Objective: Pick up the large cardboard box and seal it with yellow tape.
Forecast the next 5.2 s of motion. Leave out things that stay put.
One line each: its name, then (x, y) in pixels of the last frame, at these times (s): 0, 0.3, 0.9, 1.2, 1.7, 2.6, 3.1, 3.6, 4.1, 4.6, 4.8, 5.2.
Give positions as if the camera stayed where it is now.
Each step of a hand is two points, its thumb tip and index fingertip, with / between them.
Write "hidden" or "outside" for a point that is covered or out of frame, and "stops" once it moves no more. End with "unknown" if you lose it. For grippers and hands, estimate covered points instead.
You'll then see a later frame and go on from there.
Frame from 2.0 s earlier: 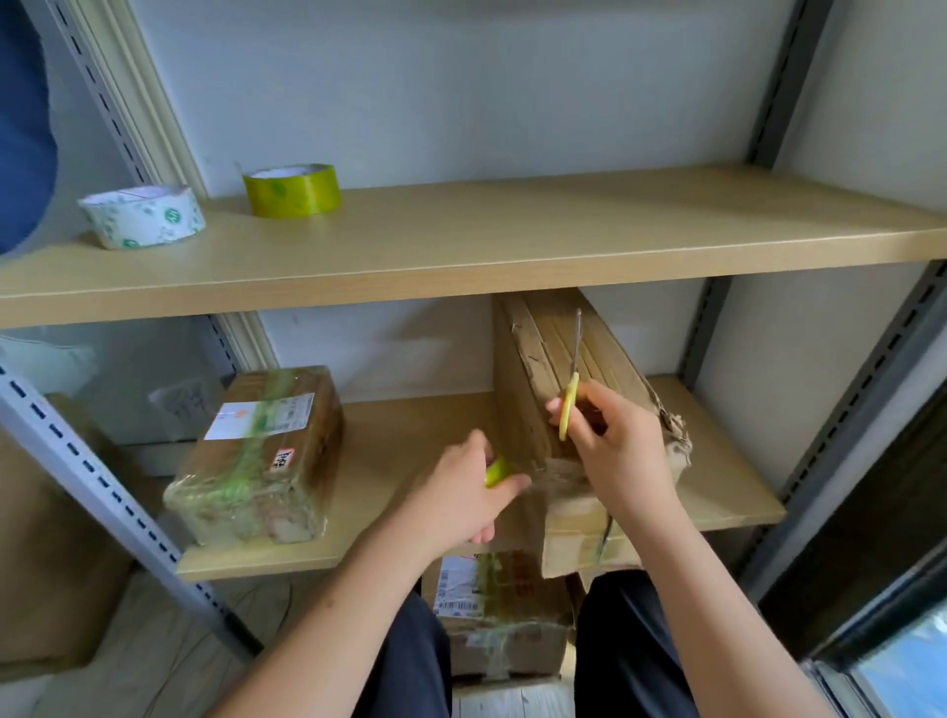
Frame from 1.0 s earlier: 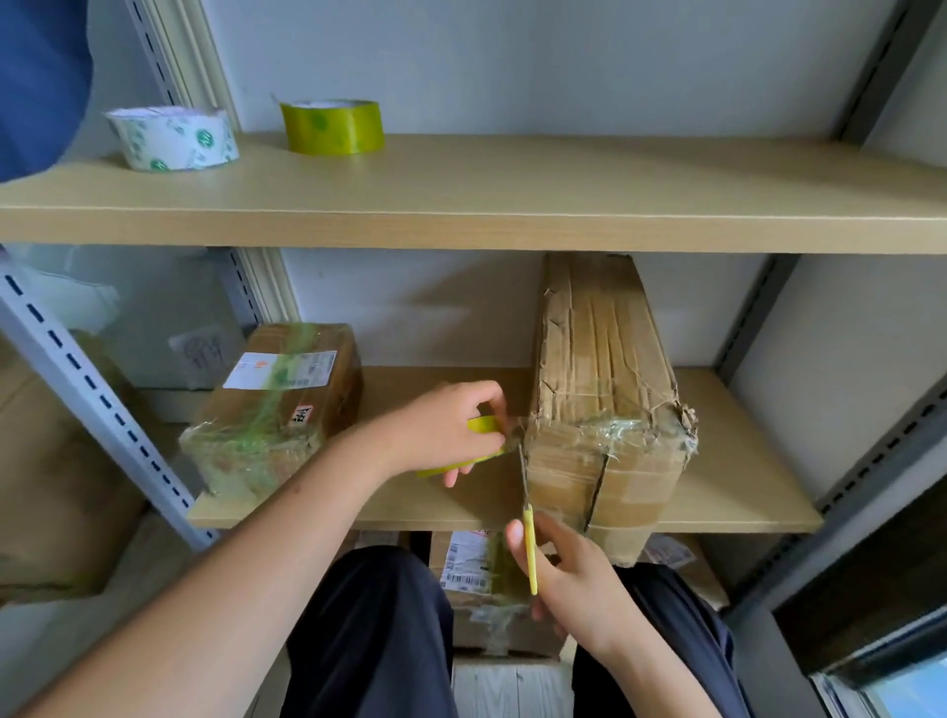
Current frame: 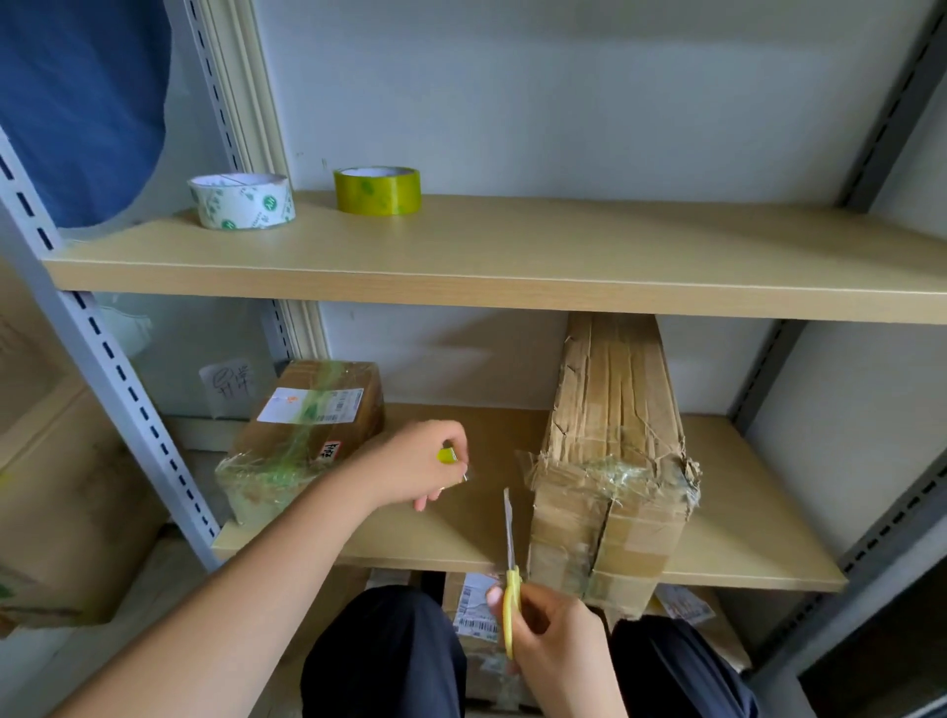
yellow-handled scissors: (512, 577) (524, 477) (516, 403) (649, 262) (674, 201) (660, 232) stops
yellow tape roll: (445, 457) (454, 467) (462, 482) (506, 438) (504, 439) (572, 406) (617, 448) (562, 412) (536, 423) (539, 425) (531, 420) (470, 445)
left hand: (462, 461)/(464, 467) (464, 462)/(465, 480) (468, 475)/(477, 484) (523, 424)/(524, 434) (531, 400)/(537, 409) (579, 361)/(611, 349) (698, 428)/(684, 372) (627, 388)/(569, 378) (592, 404)/(543, 393) (597, 403)/(547, 395) (578, 397)/(538, 403) (537, 432)/(472, 428)
right hand: (484, 584)/(482, 603) (510, 509)/(534, 498) (498, 429)/(537, 416) (616, 303)/(660, 316) (682, 229)/(698, 251) (598, 349)/(608, 339) (780, 429)/(785, 431) (716, 478)/(715, 485) (667, 469)/(670, 497) (672, 421)/(713, 412) (659, 434)/(698, 423) (653, 435)/(682, 424)

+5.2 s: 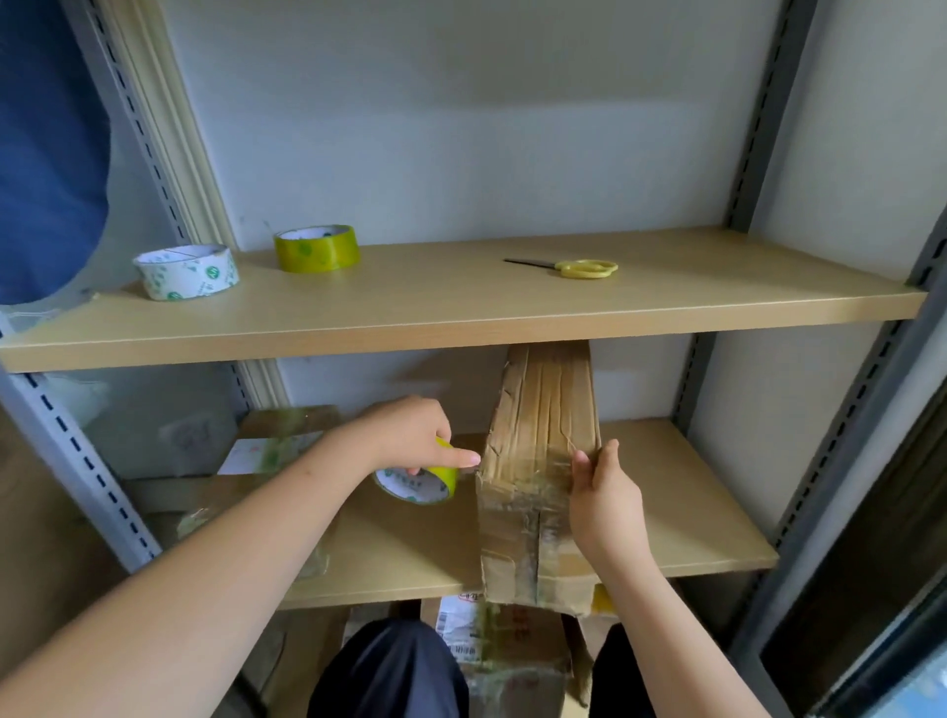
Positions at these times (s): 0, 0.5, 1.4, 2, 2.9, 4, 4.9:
large cardboard box: (540, 462) (574, 446) (589, 451) stops
yellow-handled scissors: (567, 266) (567, 266) (560, 293) (649, 576) (625, 544) (520, 528) (499, 292)
yellow tape roll: (419, 474) (523, 518) (550, 545) (549, 542) (548, 553) (422, 510) (447, 468)
left hand: (479, 455)/(420, 457) (562, 484)/(548, 478) (588, 497)/(575, 506) (590, 496)/(576, 507) (580, 504)/(574, 507) (446, 453)/(448, 461) (434, 391)/(464, 406)
right hand: (580, 445)/(608, 431) (660, 426)/(655, 413) (575, 317)/(587, 330) (630, 552)/(657, 658) (601, 532)/(632, 606) (508, 584)/(532, 577) (533, 285)/(507, 271)

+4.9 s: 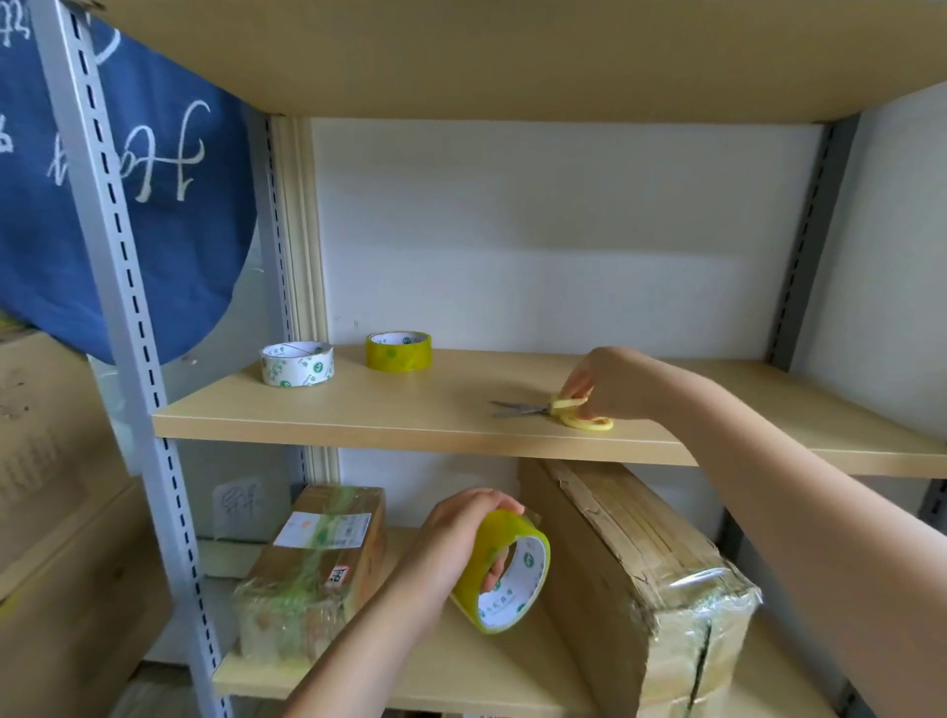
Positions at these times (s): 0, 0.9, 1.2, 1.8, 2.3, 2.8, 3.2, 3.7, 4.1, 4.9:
large cardboard box: (632, 577) (632, 577) (632, 577) (632, 577) (632, 577) (632, 577) (632, 577) (632, 577) (540, 550) (540, 551)
yellow tape roll: (502, 571) (607, 584) (641, 644) (631, 644) (498, 652) (543, 695) (503, 674) (497, 685) (461, 670) (409, 600)
left hand: (496, 495)/(522, 513) (620, 537)/(625, 496) (690, 585)/(664, 584) (668, 619)/(650, 631) (538, 633)/(482, 652) (563, 708)/(513, 706) outside outside (503, 682)/(454, 699) (443, 628)/(424, 615)
right hand: (588, 408)/(564, 391) (638, 524)/(650, 533) (746, 563)/(743, 567) (718, 584)/(729, 595) (648, 565)/(647, 587) (685, 590)/(686, 602) (654, 581)/(653, 590) (625, 557)/(625, 570) (564, 545)/(589, 547) (498, 585)/(481, 553)

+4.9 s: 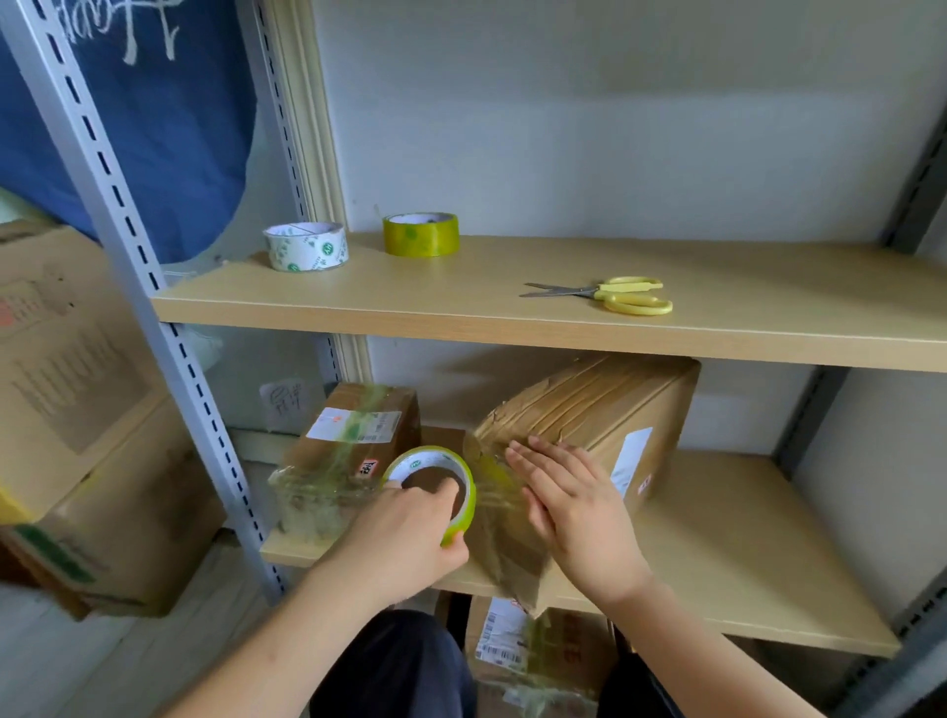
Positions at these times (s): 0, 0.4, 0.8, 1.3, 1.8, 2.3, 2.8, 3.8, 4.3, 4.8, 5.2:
large cardboard box: (574, 452) (570, 442) (575, 442) (575, 445) (596, 472) (599, 475) (623, 477) (595, 491) stops
yellow-handled scissors: (605, 295) (605, 295) (605, 295) (605, 295) (605, 295) (605, 295) (605, 295) (610, 292) (648, 319) (563, 436) (521, 437)
yellow tape roll: (431, 493) (422, 482) (405, 450) (412, 426) (484, 450) (503, 466) (524, 500) (520, 474) (502, 466) (495, 460) (491, 456)
left hand: (466, 521)/(447, 507) (469, 506)/(412, 530) (460, 470)/(395, 478) (447, 446)/(389, 454) (522, 479)/(454, 476) (523, 476)/(484, 487) (528, 503)/(508, 511) (542, 478)/(502, 477) (517, 467)/(539, 437) (501, 456)/(513, 440) (494, 449)/(507, 426)
right hand: (526, 483)/(509, 451) (517, 488)/(510, 459) (521, 483)/(509, 459) (531, 491)/(516, 468) (627, 523)/(595, 488) (516, 472)/(517, 420) (562, 508)/(544, 452) (620, 292)/(642, 295) (659, 359)/(658, 318) (558, 439)/(569, 408) (524, 424)/(539, 415)

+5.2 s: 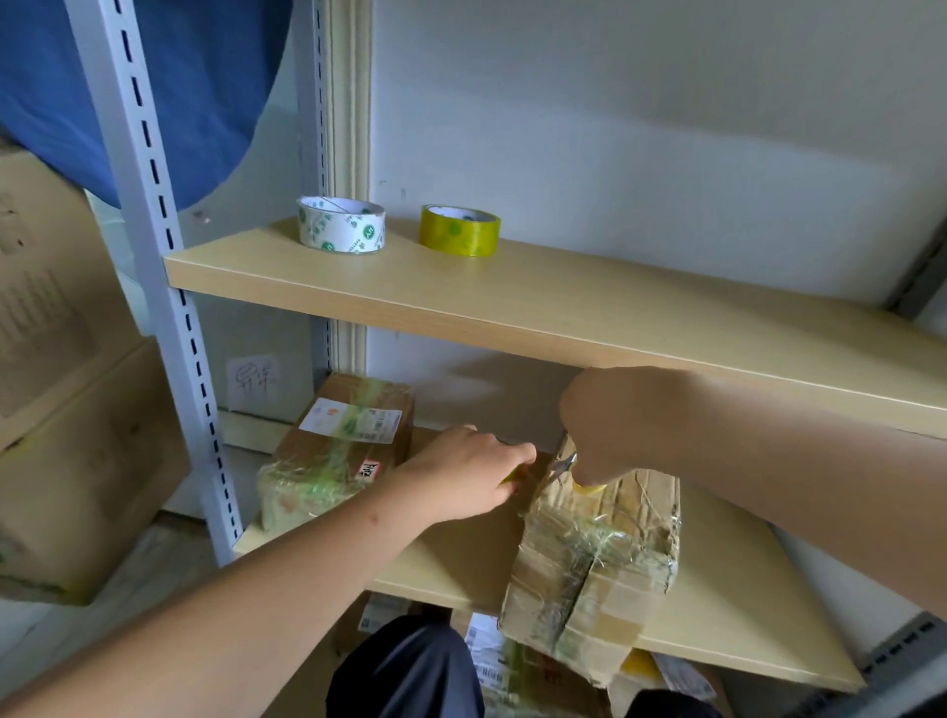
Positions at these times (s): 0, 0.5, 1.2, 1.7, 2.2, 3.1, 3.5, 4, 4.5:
large cardboard box: (595, 518) (595, 518) (595, 518) (595, 518) (595, 518) (595, 518) (651, 532) (686, 515) (648, 483)
yellow-handled scissors: (574, 466) (655, 483) (662, 518) (620, 510) (615, 507) (683, 318) stops
yellow tape roll: (513, 475) (540, 488) (581, 508) (551, 464) (535, 476) (506, 498) (505, 494) (557, 508) (573, 578)
left hand: (519, 469)/(532, 445) (586, 493)/(600, 464) (600, 509)/(643, 445) (579, 487)/(626, 451) (556, 485)/(564, 472) (529, 503)/(522, 509) (527, 496)/(520, 497) (587, 514)/(590, 520) (594, 547)/(621, 553)
right hand: (578, 452)/(604, 447) (673, 506)/(674, 466) (652, 548)/(674, 489) (613, 525)/(647, 489) (624, 509)/(654, 504) (747, 314)/(731, 325) (600, 509)/(621, 435) (651, 523)/(645, 476) (606, 536)/(609, 548)

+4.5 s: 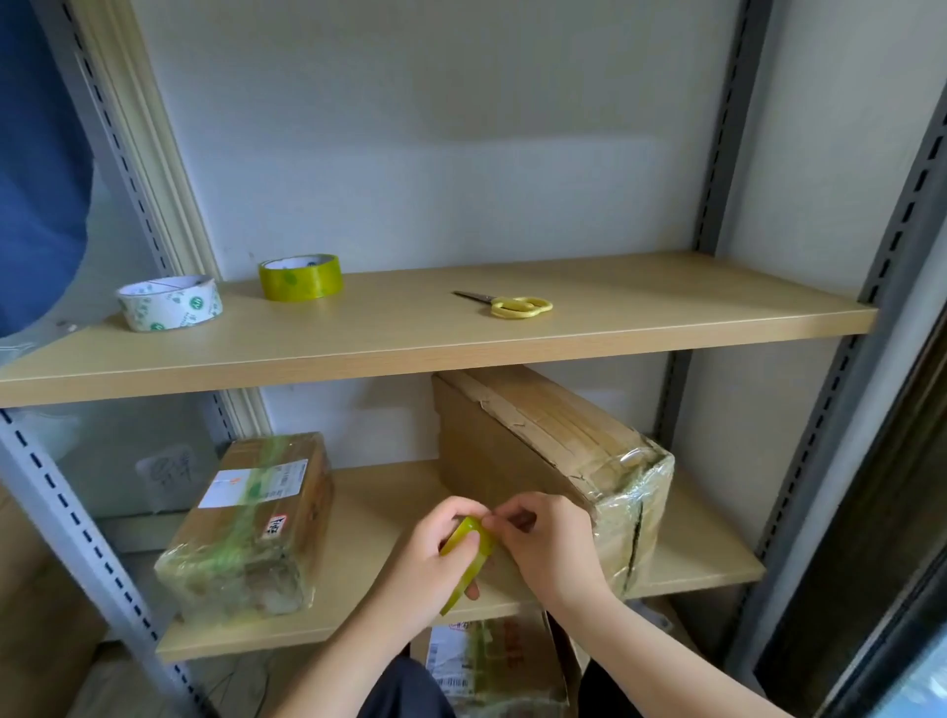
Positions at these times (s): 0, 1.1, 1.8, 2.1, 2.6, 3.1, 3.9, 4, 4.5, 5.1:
large cardboard box: (550, 462) (550, 462) (550, 462) (550, 462) (563, 459) (589, 457) (576, 465) (562, 464) (545, 475) (536, 495)
yellow tape roll: (465, 561) (307, 443) (305, 443) (314, 446) stops
left hand: (473, 527)/(495, 524) (301, 412)/(316, 441) (237, 439)/(272, 451) (452, 497)/(457, 486) (632, 490)/(631, 467) (607, 482)/(570, 428) (575, 501)/(520, 480) (610, 566)/(533, 520) (545, 573)/(511, 559) (214, 387)/(260, 414)
right hand: (486, 514)/(488, 524) (319, 327)/(323, 333) (330, 347)/(339, 352) (618, 438)/(599, 436) (644, 444)/(630, 424) (667, 473)/(650, 454) (649, 488)/(618, 474) (601, 538)/(608, 492) (555, 575)/(581, 527) (409, 392)/(412, 422)

